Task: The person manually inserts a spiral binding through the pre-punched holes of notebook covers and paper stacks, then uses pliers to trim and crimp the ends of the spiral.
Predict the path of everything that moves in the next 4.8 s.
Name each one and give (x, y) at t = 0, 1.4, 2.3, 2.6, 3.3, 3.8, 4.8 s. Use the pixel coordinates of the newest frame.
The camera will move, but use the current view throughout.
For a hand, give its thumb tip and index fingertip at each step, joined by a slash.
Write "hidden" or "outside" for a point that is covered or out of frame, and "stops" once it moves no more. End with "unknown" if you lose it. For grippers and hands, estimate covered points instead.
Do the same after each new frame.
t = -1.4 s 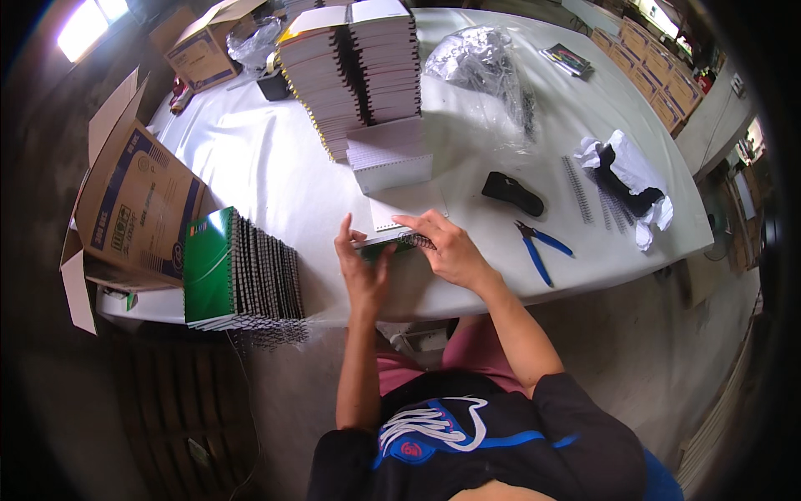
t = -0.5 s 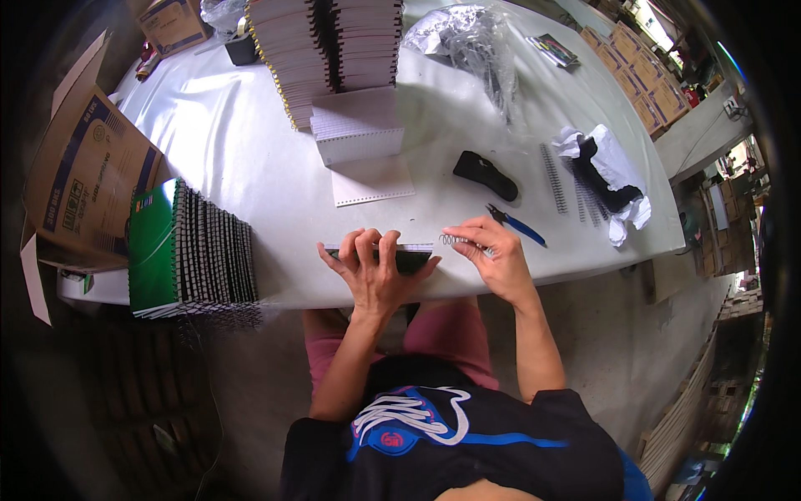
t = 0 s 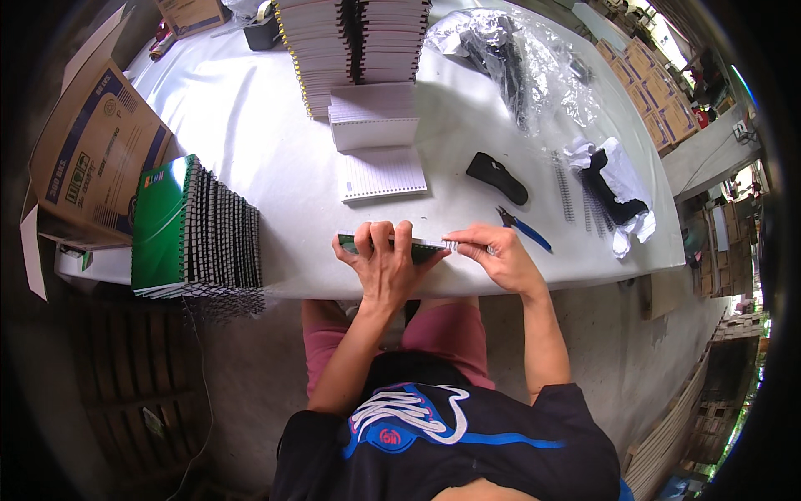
green notebook: (390, 248) (406, 259) (399, 258) (387, 248) (401, 257) (407, 262) (407, 213)
black spiral coil: (468, 248) (475, 275) (453, 272) (456, 277) (420, 261) (425, 254) (418, 207)
black rubber pad: (498, 177) (492, 181) (459, 251) (420, 267) (388, 230) (491, 172) (491, 172)
blue-handled pliers: (521, 227) (521, 227) (521, 227) (521, 227) (521, 227) (521, 227) (432, 264)
left hand: (440, 253)/(406, 231) (436, 267)/(391, 251) (426, 266)/(384, 235) (421, 267)/(380, 235) (420, 273)/(364, 222) (389, 240)/(378, 239) (408, 245)/(399, 220)
right hand: (459, 255)/(447, 241) (507, 207)/(499, 183) (457, 257)/(443, 244) (453, 259)/(438, 245) (428, 257)/(405, 241) (508, 210)/(524, 182) (424, 289)/(420, 259)

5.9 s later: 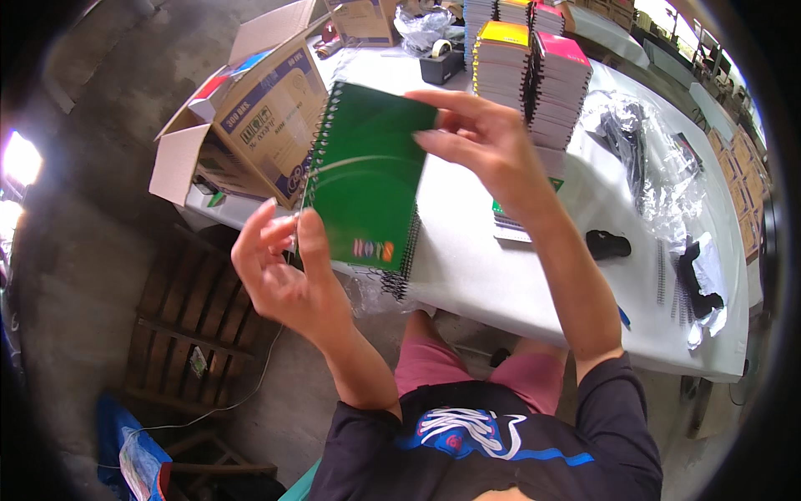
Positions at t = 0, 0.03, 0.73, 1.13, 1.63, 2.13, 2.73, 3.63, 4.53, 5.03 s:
green notebook: (367, 175) (357, 172) (353, 196) stops
black spiral coil: (318, 150) (311, 151) (315, 196) (315, 196) (315, 196) (315, 196) (315, 196) hidden hidden hidden
green notebook: hidden hidden hidden hidden hidden hidden hidden (532, 187) (535, 214) (531, 213)
stack of punched pages and green covers: (532, 194) (532, 194) (528, 194) (525, 191) (530, 180) (534, 175) (531, 173) (539, 170) (539, 180) (539, 180)
white punched sheets: (511, 234) (511, 234) (511, 234) (511, 234) (511, 234) (523, 224) (525, 199) hidden hidden hidden
left hand: (320, 214)/(282, 209) (316, 204)/(281, 196) (519, 237)/(513, 215) (505, 216)/(486, 192) (520, 195)/(503, 175) (519, 177)/(505, 169) (508, 182)/(516, 175) (529, 195)/(500, 155) (518, 212)/(530, 186) (519, 212)/(529, 189)
right hand: (431, 152)/(419, 112) (414, 143)/(400, 113) (538, 234)/(542, 214) (541, 211)/(539, 210) (545, 203)/(539, 179) (541, 247)/(518, 224) (540, 215)/(534, 193) (531, 189)/(556, 168) (546, 218)/(560, 207) (541, 236)/(550, 215)

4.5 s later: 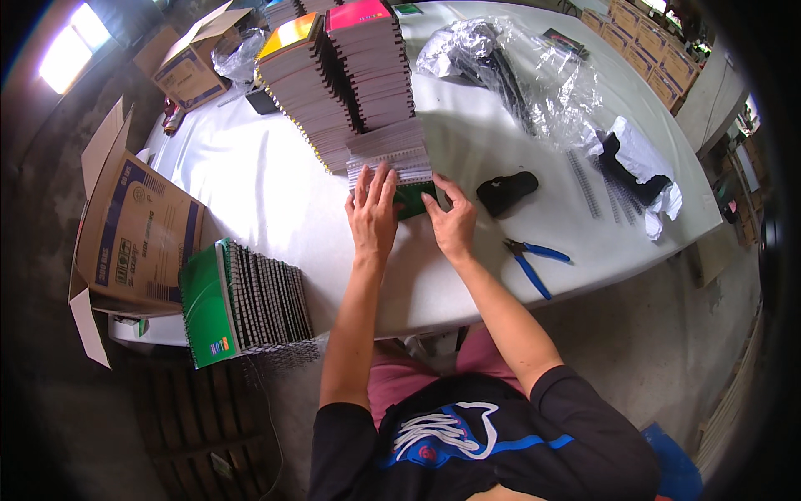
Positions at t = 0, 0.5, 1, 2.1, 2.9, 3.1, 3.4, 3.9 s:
green notebook: (411, 198) (406, 199) (409, 197) (424, 218) (422, 251) (423, 249) stops
black spiral coil: hidden hidden hidden hidden (572, 218) (544, 224) (486, 236) (481, 243)
black spiral coil: hidden hidden hidden hidden (556, 200) (554, 221) stops
left hand: (394, 203)/(392, 173) (395, 203)/(392, 176) (388, 204)/(393, 179) (423, 232)/(423, 201) (457, 255)/(423, 240) (459, 251)/(426, 238) (457, 255)/(425, 238) (471, 256)/(432, 237)
right hand: (424, 197)/(434, 177) (427, 217)/(427, 191) (424, 205)/(436, 161) (441, 231)/(453, 214) (567, 197)/(549, 166) (512, 231)/(497, 203) (477, 237)/(469, 229) (481, 236)/(467, 235)

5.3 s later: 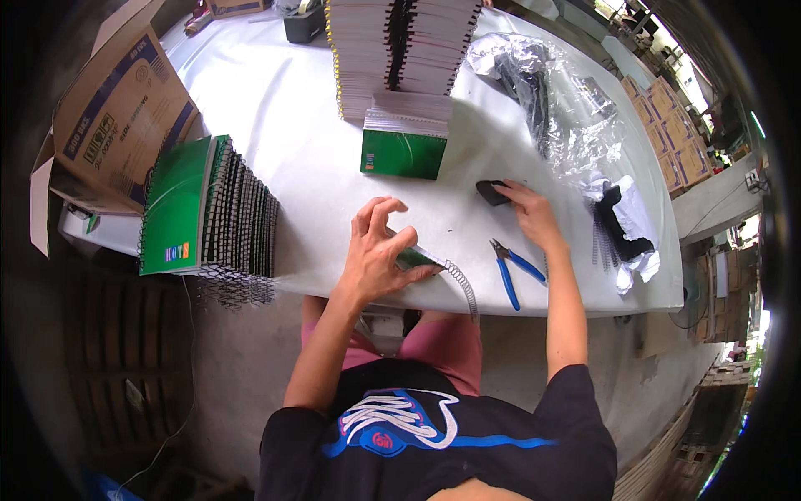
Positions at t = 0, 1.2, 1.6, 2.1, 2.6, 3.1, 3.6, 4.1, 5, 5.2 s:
black rubber pad: (494, 192) (476, 249) (456, 231) (399, 231) (407, 203) stops
blue-handled pliers: (512, 267) (512, 267) (512, 267) (512, 267) (502, 265) (435, 265) (439, 276) (496, 259) stops
green notebook: (413, 256) (419, 253) (420, 250) (423, 258) (416, 232) (412, 212) (408, 222) (394, 247) (212, 200) (197, 201)
black spiral coil: (464, 286) (463, 275) (453, 262) (439, 257) (426, 218) (418, 206) (406, 209) (372, 228) (169, 193) (162, 202)
left hand: (429, 270)/(404, 247) (432, 264)/(399, 226) (429, 261)/(389, 208) (427, 264)/(383, 202) (402, 225)/(395, 217) (402, 238)/(398, 212) (388, 230)/(356, 206) (332, 311)/(259, 288) (122, 270)/(150, 206) (125, 275)/(150, 205)
right hand: (506, 205)/(495, 180) (450, 256)/(442, 239) (439, 239)/(425, 227) (420, 233)/(402, 218) (498, 280)/(514, 254) (423, 290)/(428, 250) (436, 288)/(442, 251) (437, 233)/(449, 160) (226, 98)/(207, 115) (214, 103)/(196, 128)

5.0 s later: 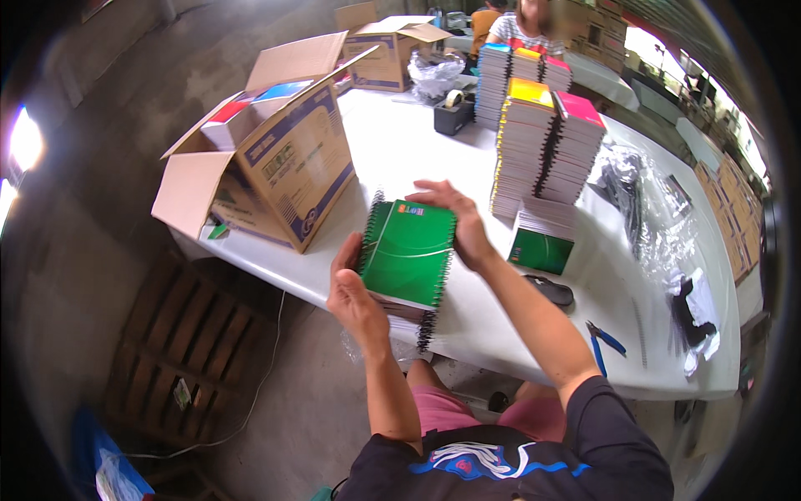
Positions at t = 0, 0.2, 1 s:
green notebook: (409, 253) (392, 250) (360, 247)
black spiral coil: (370, 234) (359, 239) (338, 238)
black spiral coil: (642, 336) (642, 336) (637, 310)
left hand: (335, 280)/(348, 238) (339, 285)/(353, 237) (551, 261)/(557, 223)
right hand: (446, 176)/(413, 182) (428, 175)/(399, 189) (627, 325)/(635, 313)

